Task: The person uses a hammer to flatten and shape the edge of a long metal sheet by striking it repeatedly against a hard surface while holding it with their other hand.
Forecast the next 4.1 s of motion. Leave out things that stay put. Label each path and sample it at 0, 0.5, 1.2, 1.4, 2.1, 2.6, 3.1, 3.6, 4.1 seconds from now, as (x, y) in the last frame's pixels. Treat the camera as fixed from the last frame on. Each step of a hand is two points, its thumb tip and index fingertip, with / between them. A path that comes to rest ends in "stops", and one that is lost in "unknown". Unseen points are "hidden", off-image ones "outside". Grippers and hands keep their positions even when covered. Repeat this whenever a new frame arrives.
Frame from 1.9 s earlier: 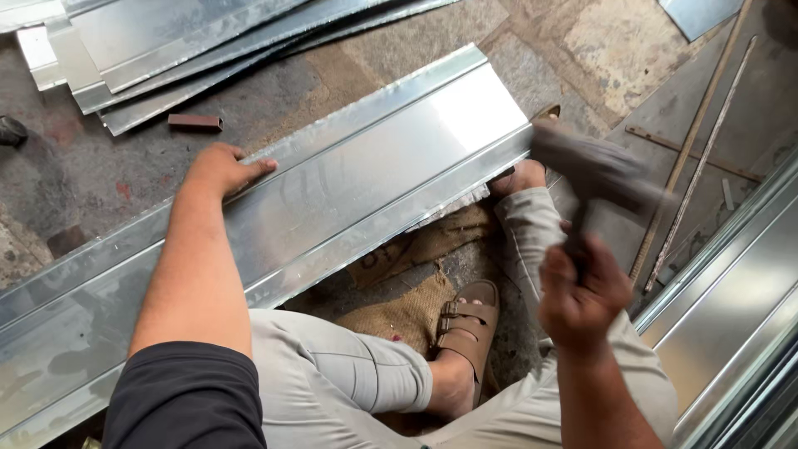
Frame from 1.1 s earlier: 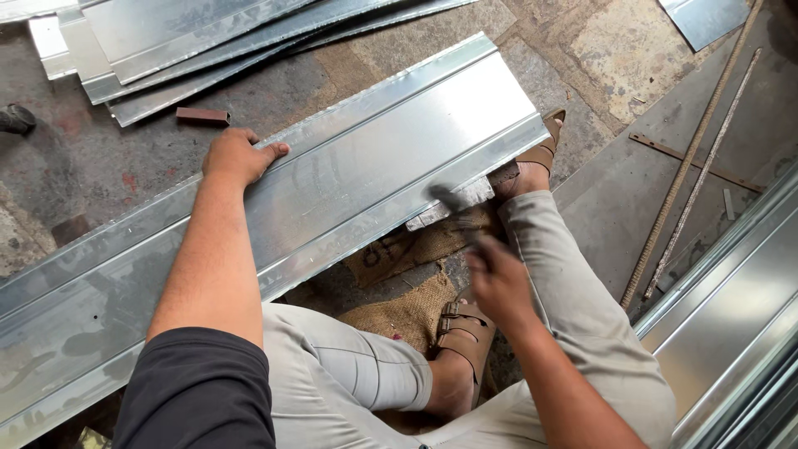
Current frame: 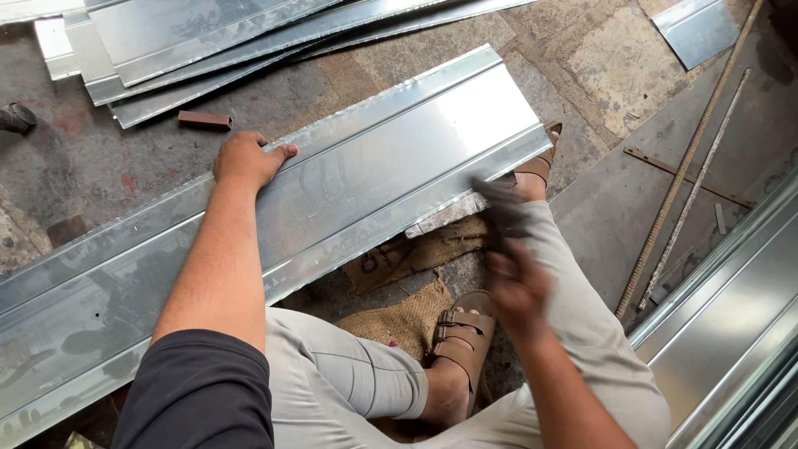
long galvanized metal sheet: (221, 251) (219, 250) (231, 243) (234, 244) (241, 238) (241, 235) (243, 247) (243, 241) (254, 231)
dark steel hammer: (501, 224) (590, 221) (459, 225) (540, 195) (680, 231) (585, 175) (528, 196) (478, 216) (454, 233)
left hand: (297, 151)/(263, 147) (296, 151)/(262, 147) (290, 152)/(252, 146) (292, 149)/(257, 145) (298, 140)/(269, 152) (299, 138)/(267, 139) (295, 160)/(258, 153) (286, 160)/(247, 153) (299, 153)/(261, 149)
right hand: (506, 255)/(509, 243) (543, 253)/(546, 239) (482, 255)/(487, 249) (528, 245)/(526, 241) (596, 270)/(578, 263) (564, 240)/(545, 247) (527, 247)/(514, 258) (482, 250)/(486, 259) (463, 265)/(476, 271)

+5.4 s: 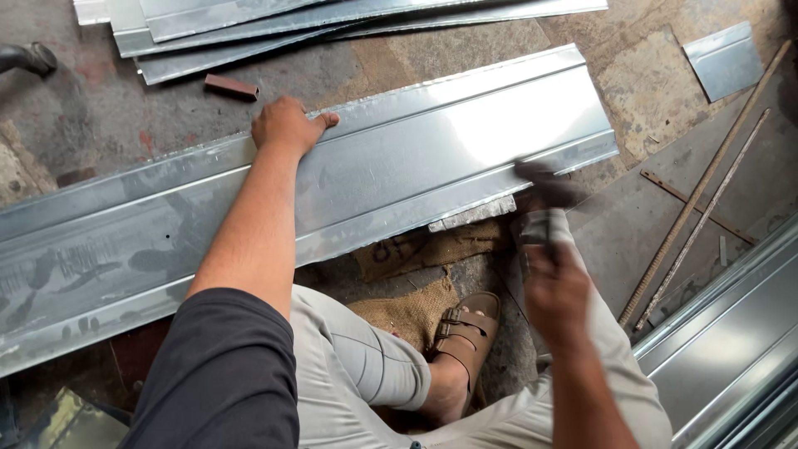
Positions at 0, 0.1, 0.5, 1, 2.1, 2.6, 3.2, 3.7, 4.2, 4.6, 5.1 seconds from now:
long galvanized metal sheet: (281, 203) (285, 199) (285, 198) (289, 205) (309, 198) (319, 192) (320, 196) (324, 196) (328, 191) (338, 197) (337, 193)
dark steel hammer: (549, 215) (683, 243) (517, 209) (485, 225) (587, 218) (497, 224) (493, 218) (487, 221) (499, 227) (731, 296) (723, 263)
left hand: (339, 118)/(300, 116) (341, 118)/(303, 116) (342, 116)/(306, 113) (346, 112)/(311, 111) (353, 125)/(302, 113) (369, 122)/(320, 109) (372, 121)/(323, 109) (377, 121)/(329, 110) (381, 118)/(334, 109) stops
right hand: (536, 253)/(537, 252) (593, 269)/(584, 266) (508, 249)/(515, 248) (490, 257)/(497, 259) (565, 260)/(560, 265) (501, 255)/(505, 260) (497, 253)/(505, 257) (502, 250)/(505, 252) (506, 254)/(509, 258) (583, 280)/(574, 270) (618, 276)/(603, 280)

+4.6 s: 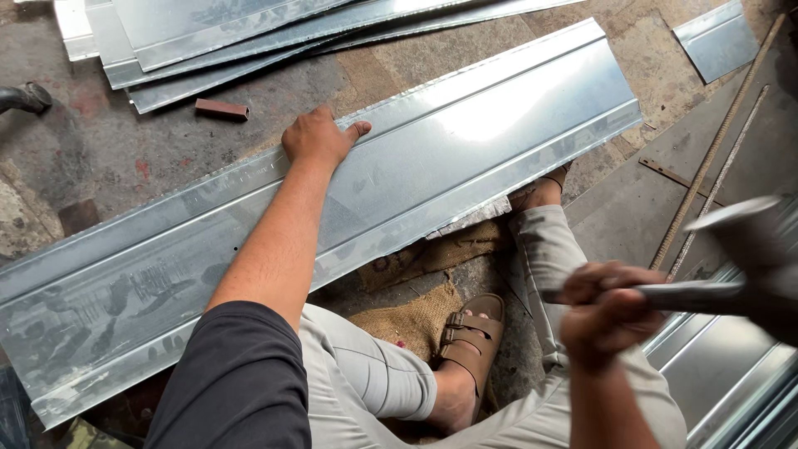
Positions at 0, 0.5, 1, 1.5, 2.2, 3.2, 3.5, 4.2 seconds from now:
long galvanized metal sheet: (330, 208) (330, 204) (332, 200) (329, 206) (330, 202) (332, 191) (326, 195) (323, 200)
dark steel hammer: (723, 293) (713, 261) (672, 224) (517, 214) (505, 215) (480, 224) (698, 244) (575, 253)
left hand: (373, 129)/(328, 121) (371, 125)/(328, 124) (372, 120)/(329, 121) (369, 123)/(327, 120) (331, 142)/(284, 139) (343, 128)/(300, 120) stops
right hand: (576, 282)/(567, 272) (610, 278)/(596, 282) (564, 264)/(556, 261) (503, 254)/(510, 263) (501, 254)/(501, 264) (496, 262)/(499, 259) (589, 279)/(571, 276) (511, 269)/(511, 264)

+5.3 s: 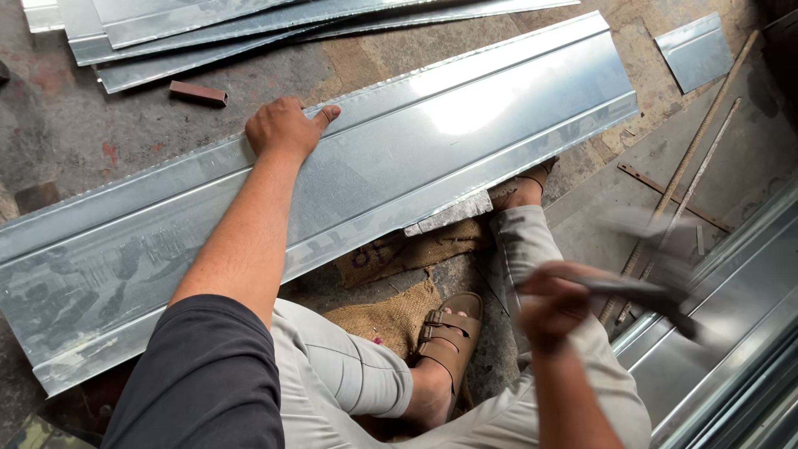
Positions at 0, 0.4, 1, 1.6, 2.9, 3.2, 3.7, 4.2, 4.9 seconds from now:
long galvanized metal sheet: (329, 188) (335, 186) (338, 187) (345, 187) (362, 184) (362, 180) (359, 183) (372, 180) (389, 173)
dark steel hammer: (636, 281) (689, 222) (729, 279) (708, 270) (453, 240) (695, 257) (457, 236) (463, 232) (470, 229)
left hand: (341, 116)/(301, 133) (343, 115)/(305, 132) (348, 113)/(308, 131) (351, 112)/(312, 128) (352, 111)/(315, 125) (354, 108)/(316, 124) (347, 114)/(316, 116) (294, 149)/(240, 154) (326, 123)/(265, 134)
right hand: (529, 270)/(525, 268) (581, 268)/(568, 278) (595, 285)/(582, 271) (577, 276)/(565, 275) (479, 272)/(485, 269) (587, 288)/(572, 294) (464, 274)/(475, 272) (469, 271)/(477, 272) (490, 275)/(495, 268)

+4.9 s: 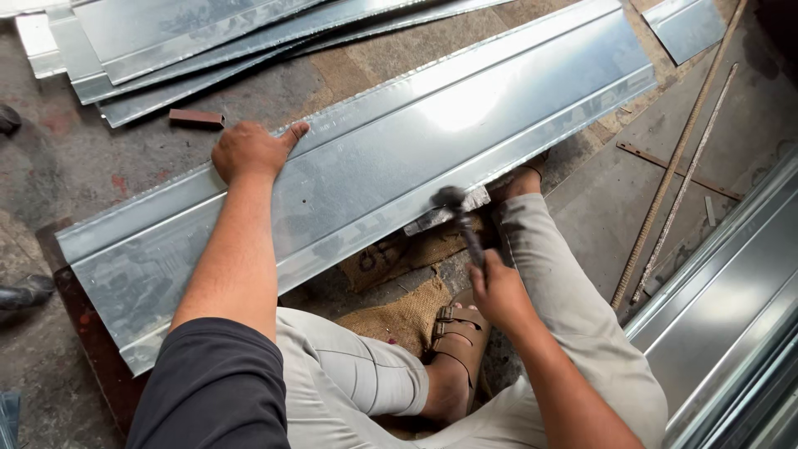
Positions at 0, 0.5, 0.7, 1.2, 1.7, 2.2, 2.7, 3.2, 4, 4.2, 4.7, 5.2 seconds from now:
long galvanized metal sheet: (379, 173) (382, 165) (391, 161) (389, 165) (394, 162) (397, 160) (396, 157) (399, 157) (391, 161) stops
dark steel hammer: (463, 221) (626, 264) (516, 188) (469, 215) (545, 253) (726, 337) (713, 279) (629, 186) (726, 313) (501, 206) (532, 205) (643, 241)
left hand: (312, 131)/(257, 148) (316, 123)/(268, 142) (313, 120)/(267, 140) (321, 131)/(276, 145) (334, 137)/(283, 147) (330, 127)/(288, 143) (326, 123)/(288, 141) (328, 122)/(292, 143) (320, 120)/(289, 143) stops
right hand: (485, 264)/(490, 257) (563, 278)/(552, 264) (526, 250)/(519, 257) (486, 257)/(491, 264) (514, 276)/(516, 265) (694, 334)/(657, 302) (634, 289)/(616, 266) (561, 259)/(548, 260) (595, 275)/(582, 264) (509, 245)/(512, 248) (517, 236)/(520, 246) (547, 257)/(542, 259)

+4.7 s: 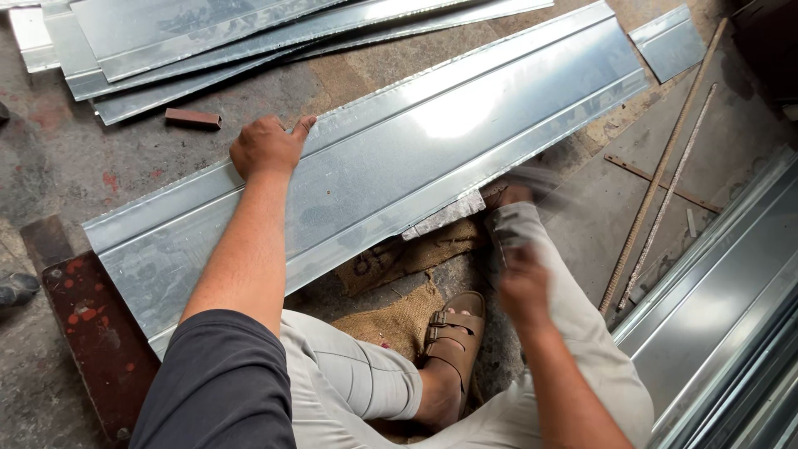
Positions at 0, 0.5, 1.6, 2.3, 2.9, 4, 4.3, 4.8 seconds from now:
dark steel hammer: (526, 212) (633, 246) (631, 274) (464, 219) (463, 219) (450, 237) (713, 212) (636, 181)
right hand: (511, 241)/(514, 251) (543, 260)/(537, 263) (546, 278)/(555, 270) (482, 258)/(484, 262) (480, 266)/(486, 263) (471, 277)/(476, 271) (588, 262)/(575, 268) (566, 253)/(552, 264)

